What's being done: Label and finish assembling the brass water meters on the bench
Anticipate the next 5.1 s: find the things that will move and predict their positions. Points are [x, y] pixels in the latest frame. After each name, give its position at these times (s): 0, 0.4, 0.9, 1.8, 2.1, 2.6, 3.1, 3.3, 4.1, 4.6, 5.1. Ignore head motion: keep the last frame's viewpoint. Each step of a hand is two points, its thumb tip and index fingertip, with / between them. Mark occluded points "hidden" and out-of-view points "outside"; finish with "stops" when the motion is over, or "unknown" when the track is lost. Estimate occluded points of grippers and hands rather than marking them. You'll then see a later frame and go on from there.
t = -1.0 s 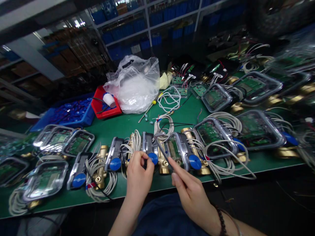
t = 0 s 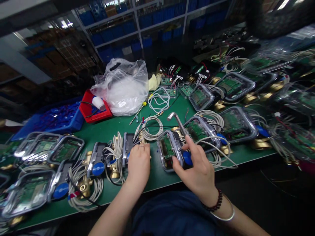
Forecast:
steel L-shaped hex key: [181, 126] [176, 127] [174, 129] [161, 155] [145, 156] [142, 151] [136, 154] [133, 155] [131, 157] [132, 156] [198, 156]
left hand: [147, 152]/[149, 147] [154, 150]/[156, 154] [129, 159]/[132, 153] [131, 159]/[133, 157] [131, 159]/[134, 155] [129, 159]/[131, 158] [127, 161]/[127, 164] [127, 162]/[127, 163] [115, 169]/[118, 169] [108, 180]/[111, 173] [162, 167]/[163, 165]
right hand: [177, 155]/[184, 136] [174, 156]/[182, 137] [170, 157]/[179, 139] [167, 176]/[162, 158] [154, 177]/[148, 163] [153, 172]/[145, 159] [148, 172]/[138, 159] [147, 172]/[137, 160] [149, 175]/[138, 161] [150, 178]/[138, 165] [205, 185]/[205, 169]

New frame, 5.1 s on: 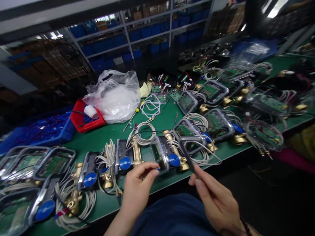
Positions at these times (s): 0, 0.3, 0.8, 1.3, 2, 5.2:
steel L-shaped hex key: [187, 154] [216, 153] [187, 150] [183, 154] [176, 157] [229, 140]
brass water meter with blue cap: [166, 153] [169, 150] [171, 149] [171, 148] [171, 148] [169, 151]
left hand: [156, 168]/[157, 166] [175, 156]/[177, 157] [172, 157]/[175, 155] [169, 157]/[166, 151] [165, 158]/[158, 148] unknown
right hand: [196, 181]/[193, 165] [220, 180]/[222, 162] [204, 176]/[197, 159] [203, 178]/[193, 161] [203, 178]/[189, 162] [206, 143]/[204, 136]

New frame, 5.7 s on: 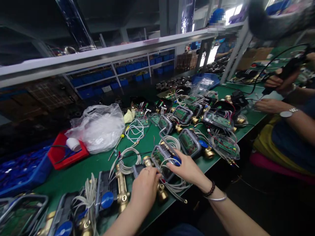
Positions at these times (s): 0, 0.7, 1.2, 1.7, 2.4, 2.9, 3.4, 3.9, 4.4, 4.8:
steel L-shaped hex key: [170, 151] [194, 141] [181, 148] [192, 153] [201, 160] [172, 160] [162, 167] [159, 168] [168, 161] [164, 161]
brass water meter with blue cap: [146, 178] [124, 191] stops
brass water meter with blue cap: [166, 161] [150, 171] [150, 171] [150, 166] [151, 165] stops
brass water meter with blue cap: [191, 143] [189, 143] [178, 156] stops
left hand: [155, 175]/[158, 177] [124, 190]/[125, 189] [116, 185]/[116, 183] [153, 169]/[155, 170] [156, 170]/[158, 169] [154, 169]/[152, 164] [154, 169]/[151, 164] [153, 170]/[151, 165] [157, 170]/[157, 169] [157, 170]/[159, 169]
right hand: [168, 163]/[167, 149] [185, 148]/[187, 138] [180, 159]/[182, 150] [191, 165]/[191, 154] [198, 176]/[191, 165] [185, 185]/[177, 168] [179, 187]/[170, 173] [177, 187]/[167, 174] [183, 180]/[175, 166] [180, 182]/[171, 169]

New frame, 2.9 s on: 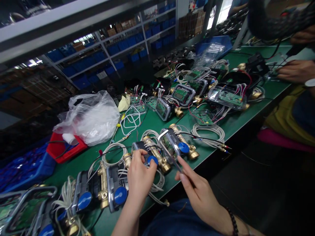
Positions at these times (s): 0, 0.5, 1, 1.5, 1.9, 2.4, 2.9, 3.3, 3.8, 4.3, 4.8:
steel L-shaped hex key: [167, 151] [158, 157] [154, 159] [163, 151] [159, 151] [158, 155] [160, 155] [154, 158] [161, 153] [154, 158] [154, 158]
left hand: [149, 160]/[146, 155] [148, 160]/[145, 156] [148, 161]/[145, 157] [151, 161]/[153, 159] [151, 161]/[154, 159] [150, 162]/[152, 159] [150, 161]/[151, 155] [149, 162]/[143, 154] [148, 162]/[142, 155] [148, 162]/[142, 155] [128, 169]/[125, 161]
right hand: [182, 176]/[173, 159] [175, 176]/[165, 163] [173, 177]/[162, 164] [179, 170]/[171, 156] [176, 172]/[167, 159] [175, 173]/[166, 161] [176, 173]/[166, 160] [174, 175]/[162, 164] [175, 173]/[163, 160] [174, 173]/[162, 161] [177, 174]/[165, 162]

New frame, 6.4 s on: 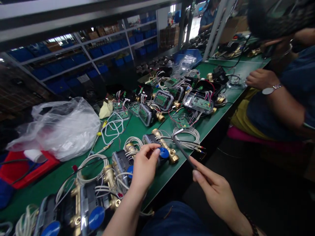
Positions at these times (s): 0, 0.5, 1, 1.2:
steel L-shaped hex key: [182, 149] [181, 145] [176, 145] [170, 148]
left hand: [158, 150]/[161, 146] [165, 152]/[169, 149] [160, 152]/[159, 149] [160, 152]/[159, 149]
right hand: [195, 172]/[188, 158] [193, 167]/[186, 155] [189, 165]/[180, 153] [187, 165]/[177, 155]

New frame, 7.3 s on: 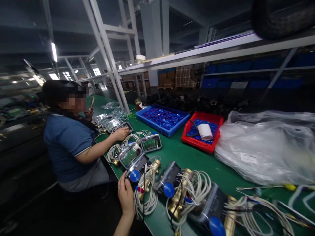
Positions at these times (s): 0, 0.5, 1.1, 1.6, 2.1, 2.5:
white barcode label strip: [205, 131] [204, 128] [185, 134] [164, 148] [169, 147] [170, 153]
left hand: [127, 180]/[127, 173] [134, 154]/[133, 149] [159, 157]/[158, 154] [160, 139]/[159, 140] [163, 142]/[165, 144] [168, 147]/[171, 150]

